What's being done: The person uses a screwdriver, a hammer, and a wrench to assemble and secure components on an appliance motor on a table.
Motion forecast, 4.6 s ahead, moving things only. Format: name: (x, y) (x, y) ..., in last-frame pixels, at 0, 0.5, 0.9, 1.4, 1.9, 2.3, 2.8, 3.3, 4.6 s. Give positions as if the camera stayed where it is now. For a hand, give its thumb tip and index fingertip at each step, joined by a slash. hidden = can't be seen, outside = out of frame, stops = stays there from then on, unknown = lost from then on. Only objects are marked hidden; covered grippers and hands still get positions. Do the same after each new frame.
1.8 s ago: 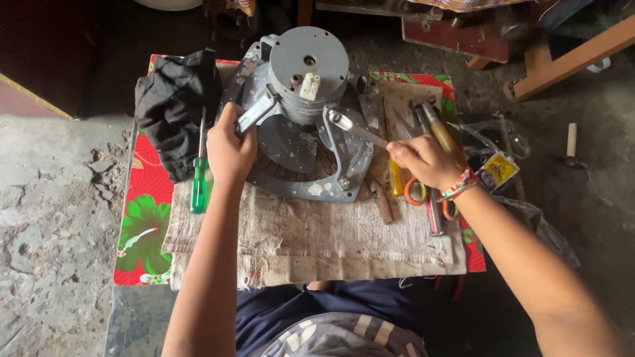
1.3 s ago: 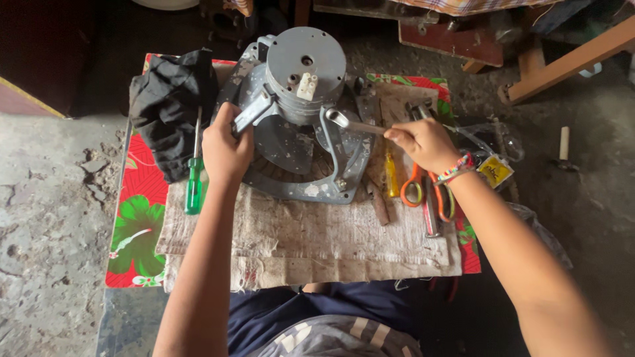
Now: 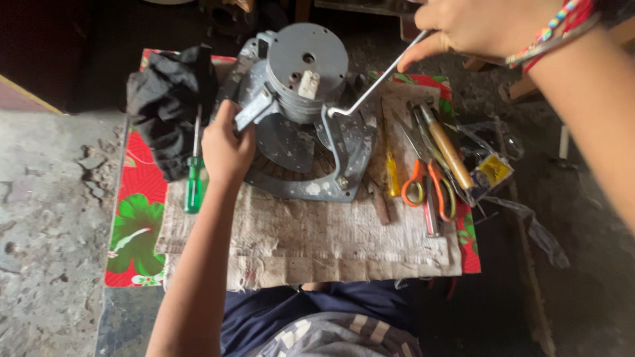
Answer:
large silver ring wrench: (382, 78) (377, 130) (409, 107) (377, 190) stops
wooden-handled hammer: (446, 148) (446, 148) (446, 148) (446, 148) (453, 143) (459, 140) (395, 152) stops
right hand: (417, 51)/(438, 43) (401, 129)/(408, 137) (448, 114)/(446, 121) (416, 202)/(412, 199) (457, 178)/(467, 176) (456, 163)/(463, 170) (454, 232)/(466, 224) (439, 219)/(462, 209) (358, 158)/(342, 170)

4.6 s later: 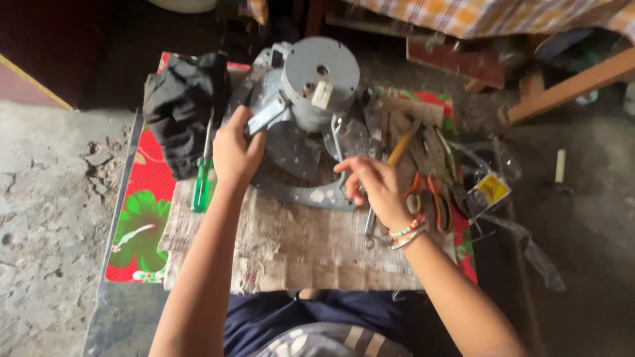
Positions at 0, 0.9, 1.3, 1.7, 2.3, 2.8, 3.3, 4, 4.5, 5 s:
slim silver ring wrench: (339, 154) (366, 116) (360, 127) (368, 104) (364, 113) (362, 121) (361, 134) (357, 134) (365, 118) (368, 104)
right hand: (358, 163)/(343, 174) (357, 118)/(365, 124) (352, 124)/(358, 140) (359, 110)/(387, 109) (352, 115)/(360, 115) (352, 122)/(363, 132) (356, 135)/(364, 134) (366, 145)/(359, 136) (372, 127)/(364, 120) (389, 100)/(379, 96)

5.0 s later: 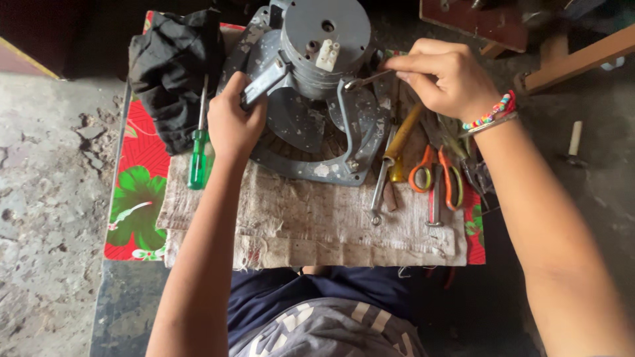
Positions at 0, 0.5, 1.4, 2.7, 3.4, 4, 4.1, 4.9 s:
slim silver ring wrench: (381, 74) (379, 78) (365, 108) (369, 53) (356, 72) (366, 61) (364, 60) (381, 54)
right hand: (405, 70)/(394, 65) (395, 80)/(388, 73) (360, 115)/(366, 115) (361, 75)/(371, 48) (370, 69)/(368, 49) (357, 89)/(376, 63) (357, 87)/(374, 58) (360, 83)/(383, 57)

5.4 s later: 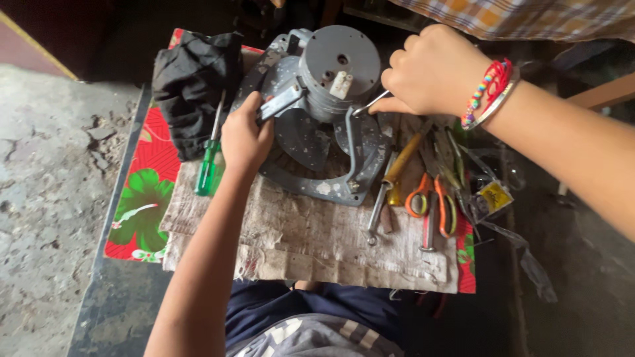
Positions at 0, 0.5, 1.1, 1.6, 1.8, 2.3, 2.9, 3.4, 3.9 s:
slim silver ring wrench: (384, 95) (391, 93) (389, 92) (394, 94) (401, 91) (382, 93) (400, 87) (381, 93) hidden
right hand: (378, 114)/(415, 81) (380, 109)/(426, 79) (377, 108)/(420, 83) (379, 109)/(419, 84) (389, 81)/(418, 72) (448, 3)/(432, 45) (492, 5)/(460, 53) (455, 15)/(423, 58) (346, 43)/(347, 82)

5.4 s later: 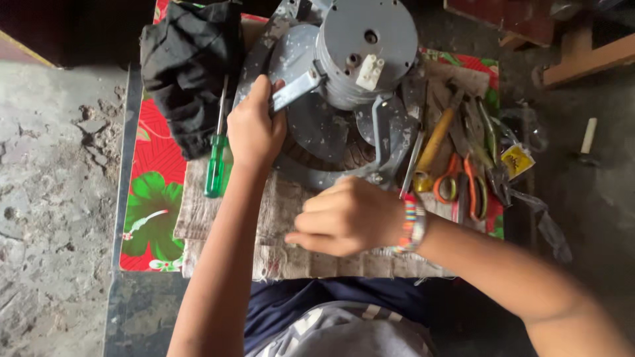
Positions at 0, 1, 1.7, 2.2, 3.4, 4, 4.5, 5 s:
slim silver ring wrench: hidden (424, 106) (399, 136) (385, 153) hidden hidden hidden hidden
small metal bolt: (385, 101) (383, 102) (377, 98) (373, 96) (376, 90) stops
left hand: (276, 104)/(270, 94) (277, 101)/(268, 100) (276, 90)/(261, 99) (273, 100)/(263, 100) (273, 97)/(264, 94) stops
right hand: (300, 240)/(329, 231) (521, 27)/(462, 78) (274, 175)/(299, 171) (313, 255)/(344, 231) (384, 108)/(397, 107) (388, 112)/(395, 109) (392, 116)/(393, 113) (388, 109)/(395, 105)

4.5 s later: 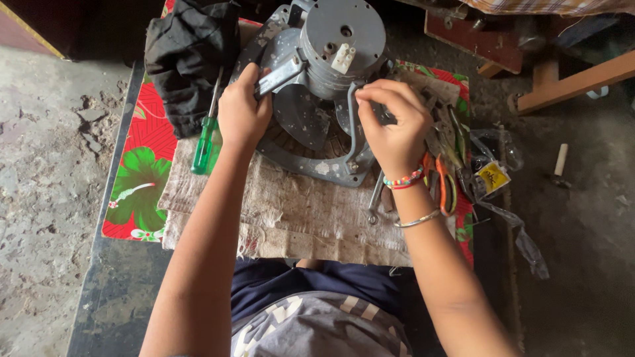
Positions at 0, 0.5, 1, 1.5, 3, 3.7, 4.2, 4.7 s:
right hand: (364, 99)/(364, 94) (360, 92)/(365, 87) (350, 91)/(361, 81) (356, 79)/(360, 78) (356, 86)/(363, 82) (356, 88)/(368, 84) stops

